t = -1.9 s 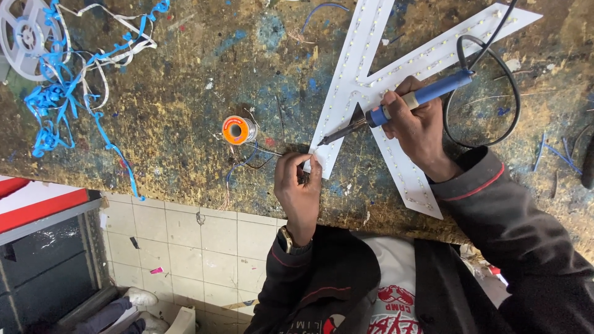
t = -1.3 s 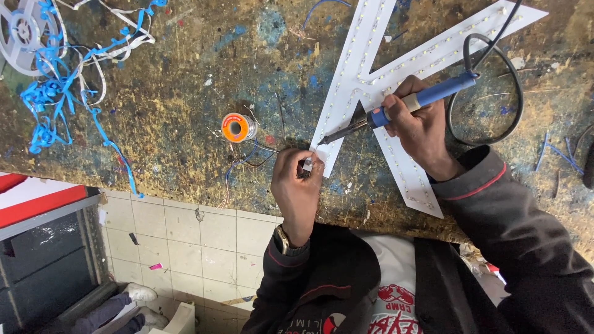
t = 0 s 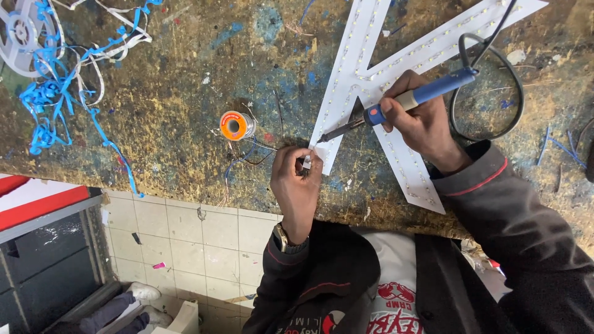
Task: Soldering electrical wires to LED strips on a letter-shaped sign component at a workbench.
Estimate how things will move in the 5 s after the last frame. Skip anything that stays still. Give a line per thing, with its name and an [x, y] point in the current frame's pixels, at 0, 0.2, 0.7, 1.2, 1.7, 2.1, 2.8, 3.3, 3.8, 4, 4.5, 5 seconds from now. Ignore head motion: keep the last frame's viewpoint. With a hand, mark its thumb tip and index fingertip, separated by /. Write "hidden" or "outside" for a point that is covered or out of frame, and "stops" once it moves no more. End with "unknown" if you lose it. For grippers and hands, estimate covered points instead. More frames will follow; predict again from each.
blue soldering iron: [399, 104] [400, 106] [422, 90] [422, 101] [409, 116] [409, 131] [420, 122] [441, 128] [415, 111] [411, 117] [406, 115] [405, 116]
right hand: [383, 100]/[384, 102] [383, 107]/[387, 104] [428, 87]/[408, 86] [423, 89]/[415, 94] [407, 118]/[405, 112] [398, 133]/[402, 127] [457, 105]/[416, 113] [427, 119]/[443, 123] [406, 103]/[412, 108] [402, 102]/[409, 113] [396, 104]/[403, 111] [396, 104]/[402, 112]

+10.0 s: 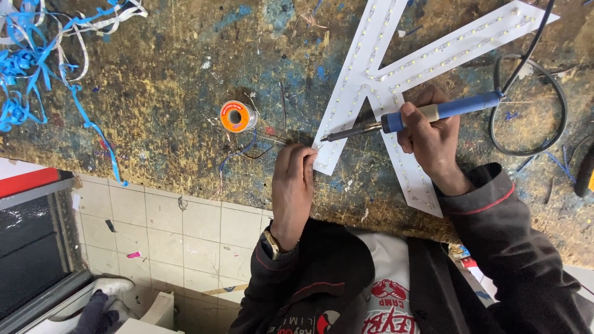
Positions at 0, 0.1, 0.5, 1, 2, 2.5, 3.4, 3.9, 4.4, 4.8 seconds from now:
blue soldering iron: [415, 116] [414, 118] [414, 123] [425, 116] [431, 97] [424, 103] [411, 114] stops
short black wire: [253, 157] [253, 157] [253, 157] [253, 157] [256, 164] [258, 168] stops
left hand: [313, 158]/[315, 153] [314, 159]/[315, 155] [313, 163]/[315, 158] [306, 162]/[310, 159] [290, 132]/[278, 122] [301, 155]/[300, 147] [313, 155]/[311, 152] stops
right hand: [406, 105]/[412, 114] [406, 106]/[413, 114] [404, 111]/[412, 118] [417, 100]/[423, 106] [431, 83]/[427, 91] [419, 89]/[419, 100] [403, 102]/[407, 112] stops

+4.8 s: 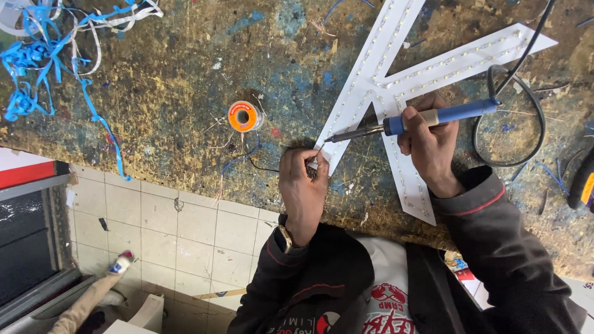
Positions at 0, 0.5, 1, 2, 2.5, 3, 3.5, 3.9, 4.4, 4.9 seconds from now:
short blue wire: [234, 161] [234, 161] [234, 161] [229, 160] [302, 151] [317, 148] stops
left hand: [318, 157]/[315, 152] [318, 157]/[315, 151] [318, 157]/[315, 149] [265, 148]/[261, 145] [302, 150]/[307, 144] [315, 153]/[317, 147] stops

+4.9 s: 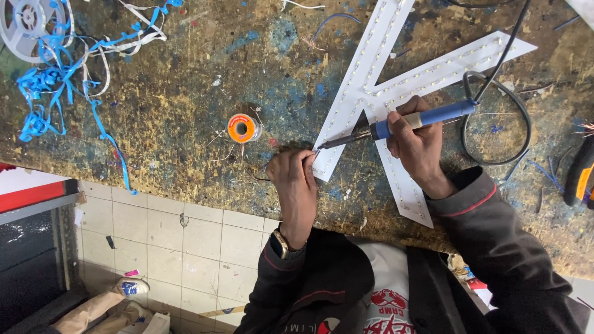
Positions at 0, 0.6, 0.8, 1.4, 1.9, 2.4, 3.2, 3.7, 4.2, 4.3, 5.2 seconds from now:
blue soldering iron: [400, 123] [405, 122] [406, 121] [406, 121] [410, 120] [484, 96] outside outside [464, 91] [469, 92] [433, 73]
white letter K with LED strips: [371, 97] [371, 97] [371, 97] [371, 97] [371, 97] [371, 97] [391, 96] outside hidden hidden outside
short blue wire: [314, 153] [314, 154] [315, 154] [315, 153] [310, 157] [316, 156] [325, 155] [246, 120] [434, 14] [559, 29] hidden
left hand: [312, 159]/[314, 156] [312, 159]/[314, 156] [312, 160]/[314, 156] [312, 160]/[315, 157] [317, 160]/[312, 150] [339, 159]/[311, 148] [341, 131]/[336, 118] [243, 87]/[243, 64] outside outside outside
right hand: [391, 114]/[393, 121] [401, 111]/[401, 119] [402, 110]/[402, 118] [401, 110]/[401, 117] [408, 107]/[407, 115] [495, 79]/[487, 92] outside/[574, 95] outside/[592, 95] [474, 77]/[448, 110] [485, 77]/[449, 119] [471, 55]/[421, 87]

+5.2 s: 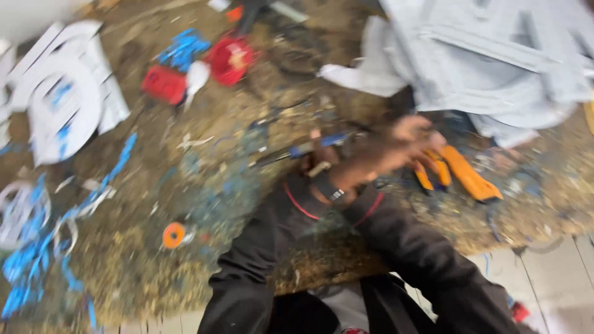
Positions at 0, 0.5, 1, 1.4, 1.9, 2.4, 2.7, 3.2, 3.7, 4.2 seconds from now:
blue soldering iron: [309, 147] [335, 137] [319, 134] [301, 145] [298, 147] [318, 130] [320, 128] [314, 134] [296, 151] [306, 139]
curved blue wire with stripped end: hidden hidden hidden [284, 159] [288, 163] [296, 154] [291, 157] [277, 173] [283, 189] [258, 161]
left hand: [439, 139]/[437, 132] [313, 227]/[318, 208] [230, 149]/[223, 136] [275, 163]/[281, 157] [285, 167]/[290, 169] [278, 169]/[290, 175] [268, 178]/[278, 184] [231, 163]/[244, 156] [278, 182]/[288, 178] [264, 170]/[267, 171]
right hand: [322, 129]/[308, 157] [349, 127]/[331, 138] [332, 131]/[321, 121] [295, 159]/[303, 143] [292, 162]/[300, 146] [309, 139]/[320, 129] [310, 136]/[323, 127] [303, 144]/[316, 135] [289, 166]/[297, 153] [321, 135]/[311, 134]

